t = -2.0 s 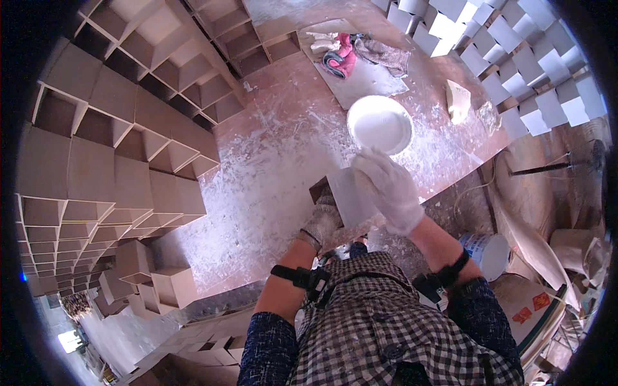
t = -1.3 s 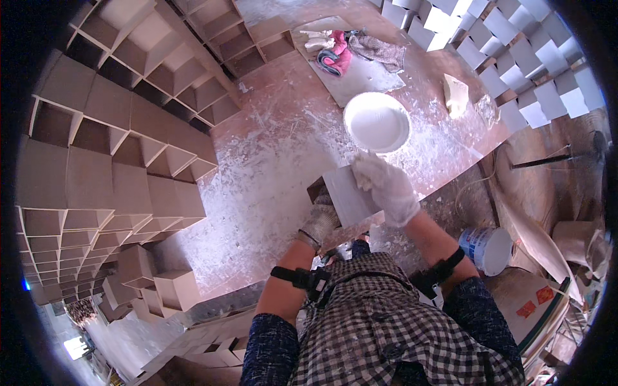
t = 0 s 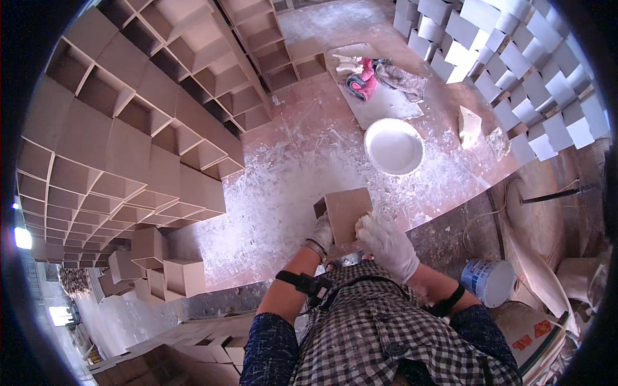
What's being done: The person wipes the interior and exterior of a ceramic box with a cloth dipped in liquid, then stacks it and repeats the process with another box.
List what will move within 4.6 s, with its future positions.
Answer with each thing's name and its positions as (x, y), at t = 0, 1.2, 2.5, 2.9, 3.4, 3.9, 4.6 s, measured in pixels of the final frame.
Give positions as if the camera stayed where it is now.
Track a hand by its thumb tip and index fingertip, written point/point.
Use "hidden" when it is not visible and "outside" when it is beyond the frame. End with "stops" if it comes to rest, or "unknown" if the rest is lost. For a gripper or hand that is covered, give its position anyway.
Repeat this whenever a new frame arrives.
small crumpled wet cloth: (363, 228) (356, 250) (359, 261) (373, 215) (363, 208) (370, 184) (354, 191)
left hand: (337, 209)/(346, 207) (355, 225)/(355, 212) (365, 227)/(357, 206) (356, 218)/(356, 211) (352, 214)/(355, 207) (353, 213)/(353, 206) (362, 214)/(360, 200)
right hand: (370, 233)/(365, 227) (359, 243)/(351, 234) (366, 268)/(358, 260) (380, 223)/(375, 215) (368, 224)/(364, 211) (377, 199)/(367, 187) (358, 202)/(354, 188)

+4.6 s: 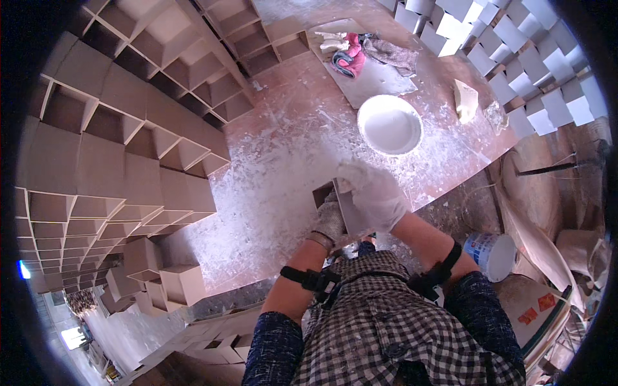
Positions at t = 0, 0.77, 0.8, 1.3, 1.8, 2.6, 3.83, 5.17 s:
small crumpled wet cloth: (346, 179) (355, 208) (355, 207) (363, 181) (370, 190) (361, 177) (339, 196) (347, 178)
left hand: (357, 201)/(353, 185) (335, 203)/(337, 194) (334, 197)/(336, 189) (340, 194)/(345, 191) (343, 198)/(345, 194) (350, 202)/(351, 194) (365, 225)/(359, 193) (356, 200)/(358, 192)
right hand: (352, 190)/(346, 176) (365, 216)/(360, 204) (361, 212)/(355, 200) (371, 198)/(364, 188) (376, 197)/(371, 183) (366, 191)/(362, 182) (348, 214)/(338, 205) (357, 196)/(355, 180)

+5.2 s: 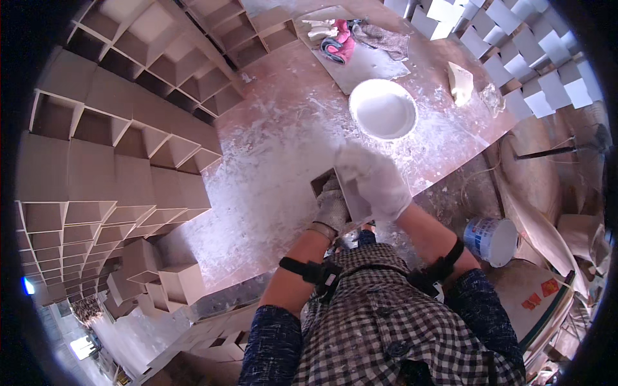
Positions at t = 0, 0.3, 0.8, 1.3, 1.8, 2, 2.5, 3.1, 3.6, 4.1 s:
small crumpled wet cloth: (344, 164) (366, 247) (369, 203) (366, 212) (369, 210) (359, 151) (361, 164) (353, 211) (351, 217) (340, 199)
left hand: (354, 186)/(356, 179) (357, 192)/(351, 180) (333, 181)/(345, 179) (346, 196)/(343, 183) (345, 198)/(344, 184) (351, 197)/(345, 185) (347, 200)/(343, 186) (347, 199)/(345, 187) (341, 187)/(347, 182) (356, 204)/(351, 180)
right hand: (354, 182)/(352, 166) (375, 259)/(368, 250) (379, 215)/(374, 202) (376, 224)/(365, 219) (372, 221)/(364, 214) (362, 159)/(355, 151) (362, 174)/(355, 165) (355, 210)/(347, 208) (353, 221)/(347, 218) (344, 205)/(336, 198)

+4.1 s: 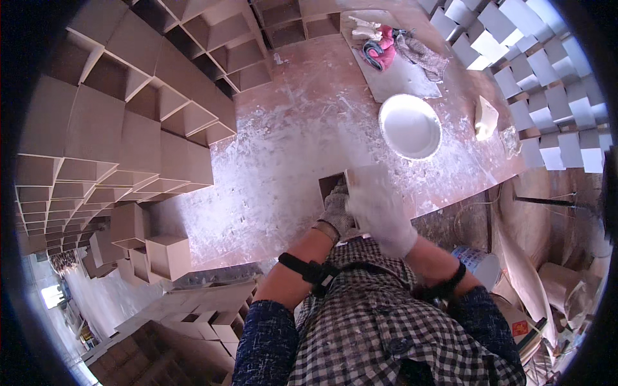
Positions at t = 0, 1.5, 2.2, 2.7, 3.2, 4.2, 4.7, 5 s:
square open box: (356, 198) (360, 198) (356, 199) (357, 199) (336, 207) (324, 220) (344, 209) (344, 200)
small crumpled wet cloth: (354, 205) (390, 170) (368, 185) (446, 185) (442, 157) stops
larger off-white wiping cloth: (510, 142) (510, 142) (510, 142) (510, 142) (510, 142) (498, 143) (485, 151) (367, 183)
left hand: (365, 211)/(365, 187) (365, 208)/(360, 183) (371, 224)/(366, 185) (358, 207)/(352, 197) (321, 194)/(334, 196) (299, 210)/(318, 212) (324, 190)/(342, 195) (354, 199)/(359, 189)
right hand: (358, 212)/(352, 204) (381, 182)/(383, 160) (374, 185)/(369, 172) (444, 191)/(449, 175) (458, 160)/(461, 143) (496, 137)/(502, 128) (477, 160)/(477, 148) (369, 205)/(357, 183)

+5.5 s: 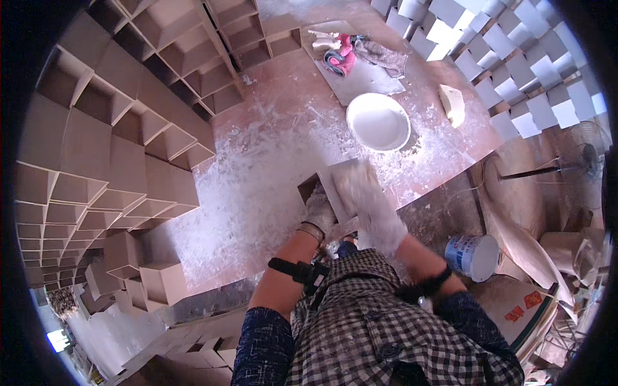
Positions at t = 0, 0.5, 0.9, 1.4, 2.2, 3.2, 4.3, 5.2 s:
square open box: (336, 195) (336, 193) (338, 189) (314, 193) (315, 200) (313, 194) (314, 195) (323, 216)
larger off-white wiping cloth: (353, 183) (340, 183) (383, 225) (343, 197) (329, 188) (337, 199) (340, 215) (349, 238)
left hand: (354, 208)/(342, 186) (345, 197)/(343, 179) (343, 188)/(339, 183) (315, 190)/(315, 186) (330, 208)/(323, 189) (315, 186)/(320, 182) (318, 191)/(316, 187) (330, 224)/(329, 215)
right hand: (356, 209)/(343, 181) (343, 202)/(330, 183) (384, 243)/(378, 221) (343, 213)/(334, 199) (331, 213)/(320, 192) (340, 215)/(335, 186) (339, 231)/(330, 212) (342, 242)/(338, 222)

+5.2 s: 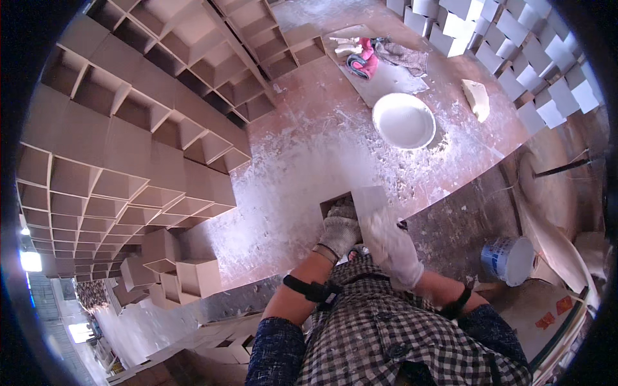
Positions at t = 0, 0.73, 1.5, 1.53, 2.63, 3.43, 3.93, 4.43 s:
square open box: (357, 214) (360, 214) (358, 214) (360, 217) (359, 192) (354, 193) (362, 191) (354, 190)
larger off-white wiping cloth: (378, 233) (395, 205) (394, 246) (391, 245) (371, 168) (376, 178) (379, 187) (359, 182)
left hand: (364, 222)/(363, 213) (361, 224)/(360, 213) (358, 215)/(364, 206) (358, 214)/(366, 205) (377, 200)/(375, 183) (368, 200)/(363, 185) (372, 195)/(371, 184) (365, 199)/(364, 188)
right hand: (373, 238)/(368, 217) (393, 219)/(391, 190) (394, 253)/(394, 244) (390, 251)/(387, 243) (372, 185)/(369, 166) (381, 184)/(395, 153) (384, 207)/(371, 180) (362, 199)/(347, 178)

